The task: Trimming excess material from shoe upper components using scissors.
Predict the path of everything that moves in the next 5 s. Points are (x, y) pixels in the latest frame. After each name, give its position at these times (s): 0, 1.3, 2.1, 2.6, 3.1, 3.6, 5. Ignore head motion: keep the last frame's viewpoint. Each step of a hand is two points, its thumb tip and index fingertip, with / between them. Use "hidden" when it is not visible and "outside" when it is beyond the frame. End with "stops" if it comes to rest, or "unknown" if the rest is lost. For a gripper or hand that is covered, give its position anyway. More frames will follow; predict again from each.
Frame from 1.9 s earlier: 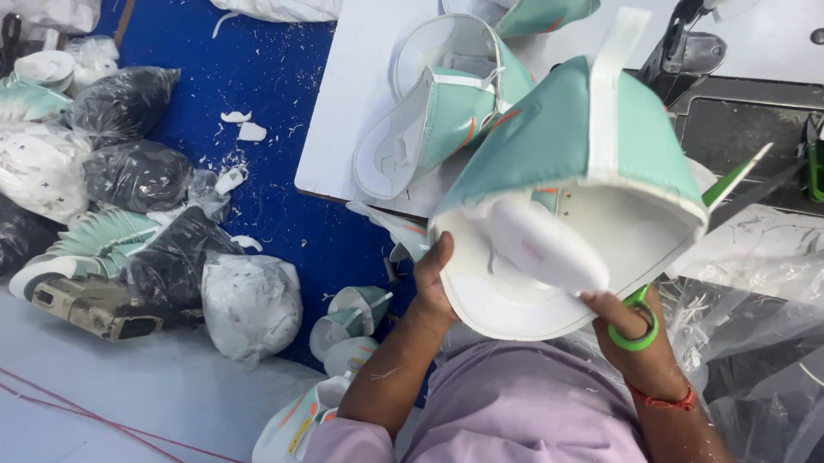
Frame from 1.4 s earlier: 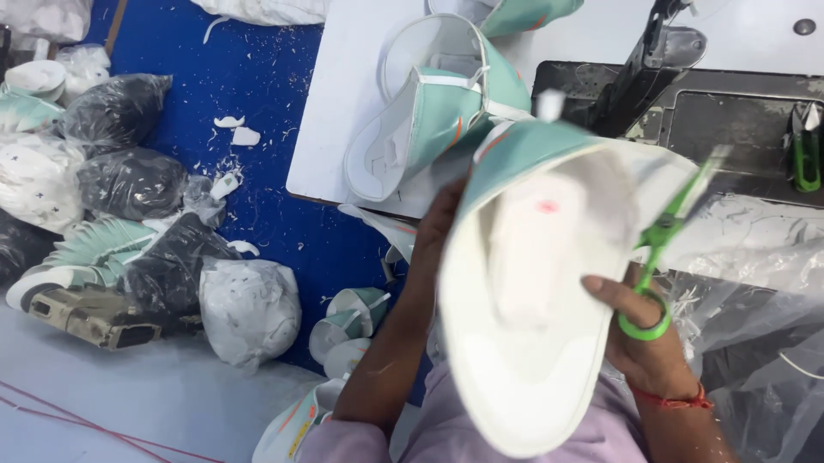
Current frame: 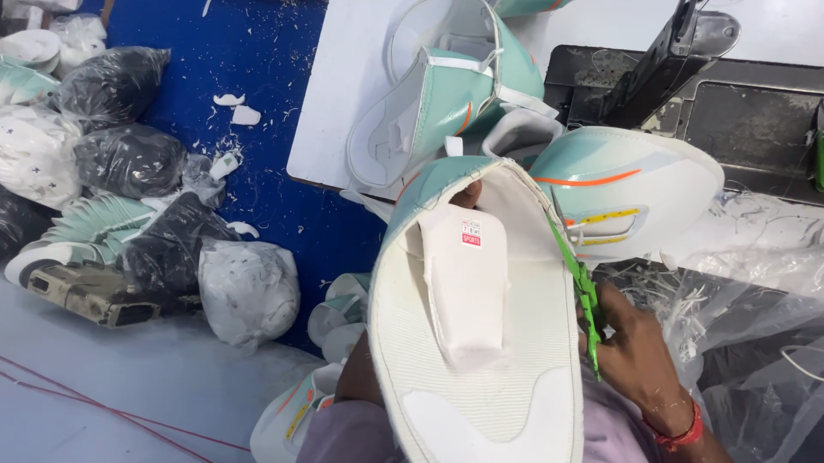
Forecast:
green-handled scissors: (582, 280) (587, 273) (588, 279) (585, 286) (596, 268) (595, 271) (606, 260)
mint and white shoe upper: (476, 309) (472, 309) (507, 307) (451, 308) (534, 292) (519, 272) hidden
left hand: (403, 249)/(445, 243) (416, 268)/(441, 254) (441, 275)/(456, 260) (503, 256)/(514, 235) (514, 263)/(520, 239) (507, 264)/(510, 237) (427, 279)/(417, 242)
right hand: (571, 324)/(589, 312) (559, 330)/(596, 306) (567, 331)/(606, 325) (562, 338)/(602, 327) (569, 318)/(624, 309) (575, 317)/(607, 313) (580, 313)/(598, 318)

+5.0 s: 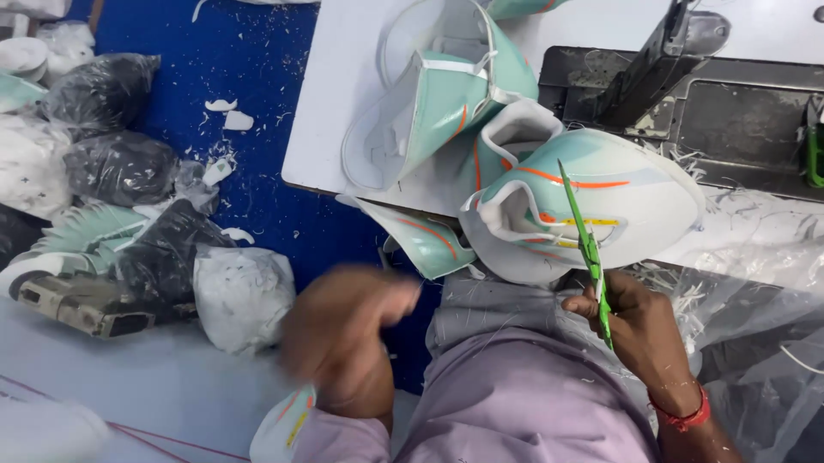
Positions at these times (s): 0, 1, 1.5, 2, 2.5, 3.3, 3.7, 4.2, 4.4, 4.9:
green-handled scissors: (590, 251) (573, 299) (577, 282) (569, 253) (524, 216) (569, 252) (575, 230) (645, 243) (752, 241) outside
mint and white shoe upper: (586, 206) (547, 105) (480, 81) (467, 87) (441, 100) (386, 113) (458, 240) (537, 295) (582, 248) (646, 213)
mint and white shoe upper: (509, 144) (509, 144) (509, 144) (509, 144) (509, 144) (509, 144) (509, 144) (509, 144) (509, 144) (527, 119)
left hand: (410, 277)/(397, 240) (432, 158)/(429, 125) (412, 166)/(375, 119) (381, 164)/(380, 127) (360, 179)/(373, 149) (314, 195)/(282, 157) (374, 253)/(362, 197) (472, 239)/(492, 193) (465, 174)/(465, 132) (525, 164)/(536, 138)
right hand: (568, 305)/(586, 309) (567, 352)/(568, 355) (669, 336)/(542, 338) (643, 297)/(553, 319) (553, 252)/(535, 288) (537, 290)/(543, 294) (569, 260)/(585, 271) (599, 306)/(593, 252) (638, 289)/(639, 225) (701, 264)/(702, 213)

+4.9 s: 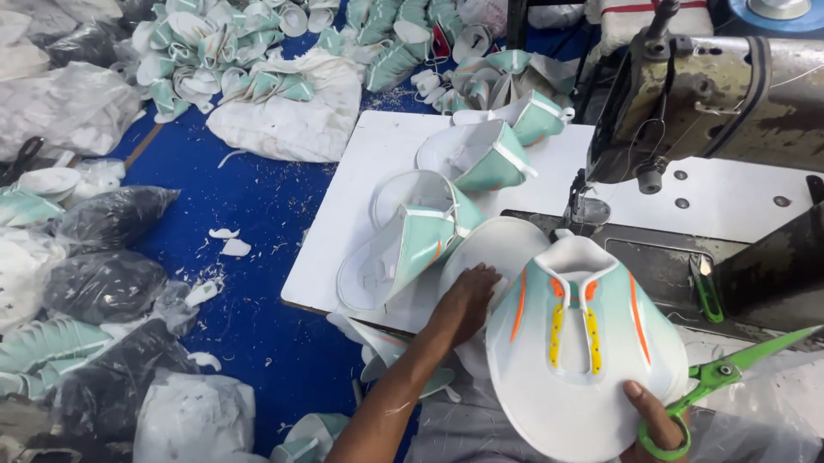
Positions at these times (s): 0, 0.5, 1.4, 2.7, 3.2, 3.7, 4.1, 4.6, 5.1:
green-handled scissors: (715, 374) (704, 374) (585, 398) (540, 368) (533, 376) (527, 378) (529, 376) (541, 396) (530, 406)
mint and white shoe upper: (582, 345) (586, 340) (462, 275) (451, 286) (447, 274) (449, 281) (450, 282) (477, 283) (507, 299)
left hand: (487, 298)/(496, 279) (482, 343)/(502, 303) (434, 318)/(430, 278) (462, 353)/(446, 309) (459, 348)/(445, 314) (463, 345)/(451, 316) (462, 342)/(453, 315) (451, 339)/(450, 299) (468, 361)/(467, 308)
right hand: (629, 391)/(625, 351) (629, 387)/(622, 342) (561, 431)/(588, 420) (524, 405)/(570, 417) (509, 421)/(564, 420) (503, 427)/(556, 424) (509, 416)/(560, 418) outside/(549, 454) outside

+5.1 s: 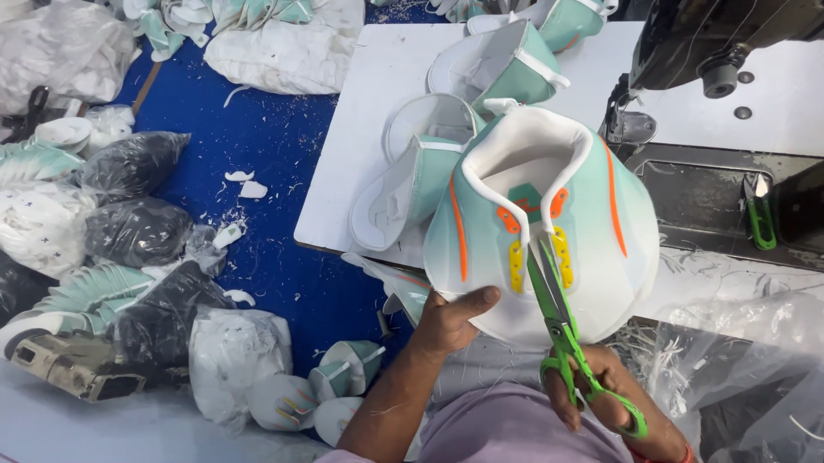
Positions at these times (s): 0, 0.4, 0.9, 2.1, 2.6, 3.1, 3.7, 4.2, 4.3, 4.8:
green-handled scissors: (563, 337) (567, 349) (619, 297) (705, 257) (716, 271) (602, 306) (600, 315) (626, 309) (615, 313) (688, 302)
mint and white shoe upper: (538, 225) (531, 225) (507, 266) (566, 274) (568, 259) (465, 250) (464, 250) (501, 311) (499, 314) (544, 316)
left hand: (495, 294)/(493, 237) (486, 292)/(483, 242) (461, 291)/(466, 235) (507, 316)/(514, 270) (402, 234)/(395, 215) (495, 295)/(464, 264) (471, 306)/(444, 264) (422, 227)/(455, 247) (432, 229)/(463, 255) (469, 218)/(505, 234)
right hand: (620, 397)/(572, 406) (602, 420)/(582, 410) (611, 336)/(665, 317) (661, 316)/(629, 277) (613, 305)/(603, 256) (565, 345)/(571, 320) (574, 351)/(606, 346) (598, 366)/(588, 330) (590, 368)/(584, 329) (602, 327)/(596, 307)

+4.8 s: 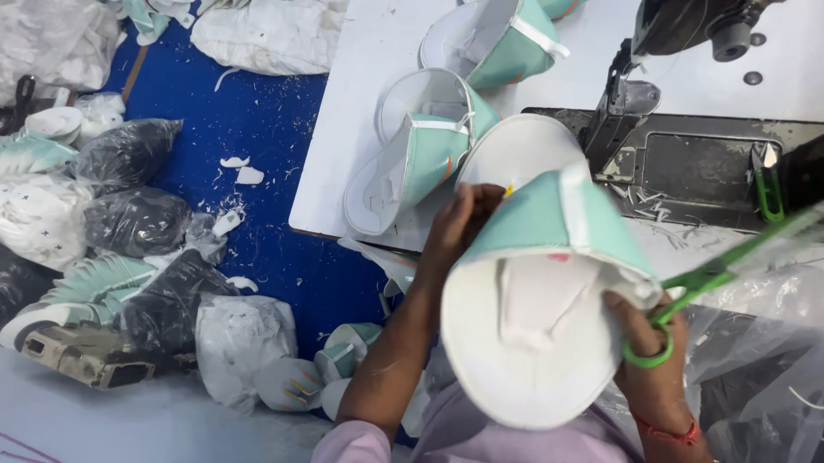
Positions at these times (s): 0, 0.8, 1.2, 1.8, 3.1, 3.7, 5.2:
green-handled scissors: (702, 279) (582, 288) (585, 289) (583, 290) (578, 323) (629, 295) (625, 281)
mint and white shoe upper: (547, 296) (505, 174) (511, 178) (515, 185) (513, 174) (474, 172) (470, 323)
left hand: (467, 196)/(506, 211) (442, 228)/(440, 200) (449, 227)/(446, 197) (452, 235)/(452, 205) (447, 232)/(450, 204) (414, 220)/(419, 196) (423, 268)/(429, 251)
right hand: (608, 306)/(603, 285) (579, 329)/(615, 324) (585, 321)/(620, 323) (586, 322)/(618, 328) (565, 354)/(600, 348) (588, 335)/(608, 326) (591, 313)/(602, 312)

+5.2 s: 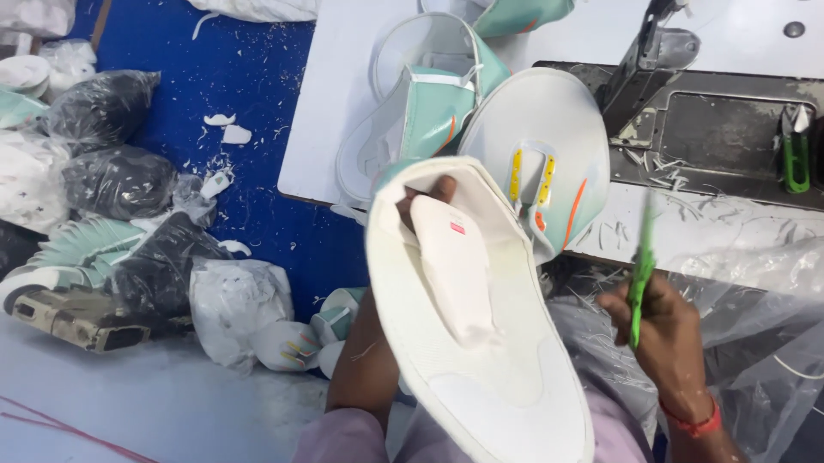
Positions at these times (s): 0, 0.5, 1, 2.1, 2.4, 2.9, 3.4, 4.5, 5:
green-handled scissors: (641, 270) (568, 312) (568, 278) (568, 297) (565, 283) (572, 290) (582, 284) (581, 291) (577, 296)
mint and white shoe upper: (474, 309) (459, 308) (483, 314) (476, 312) (512, 314) (520, 320) (522, 328) (506, 320) (516, 306)
left hand: (425, 252)/(431, 234) (411, 252)/(417, 236) (418, 253)/(423, 239) (493, 209)/(491, 200) (498, 212)/(496, 206) (507, 224)/(504, 209) (524, 244)/(520, 216) (531, 257)/(524, 227) (513, 252)/(498, 215)
right hand: (603, 303)/(614, 301) (549, 363)/(573, 326) (554, 321)/(589, 316) (556, 341)/(577, 335) (560, 326)/(587, 315) (565, 325)/(584, 322) (565, 322)/(577, 316) (560, 334)/(589, 338) (559, 339)/(585, 334)

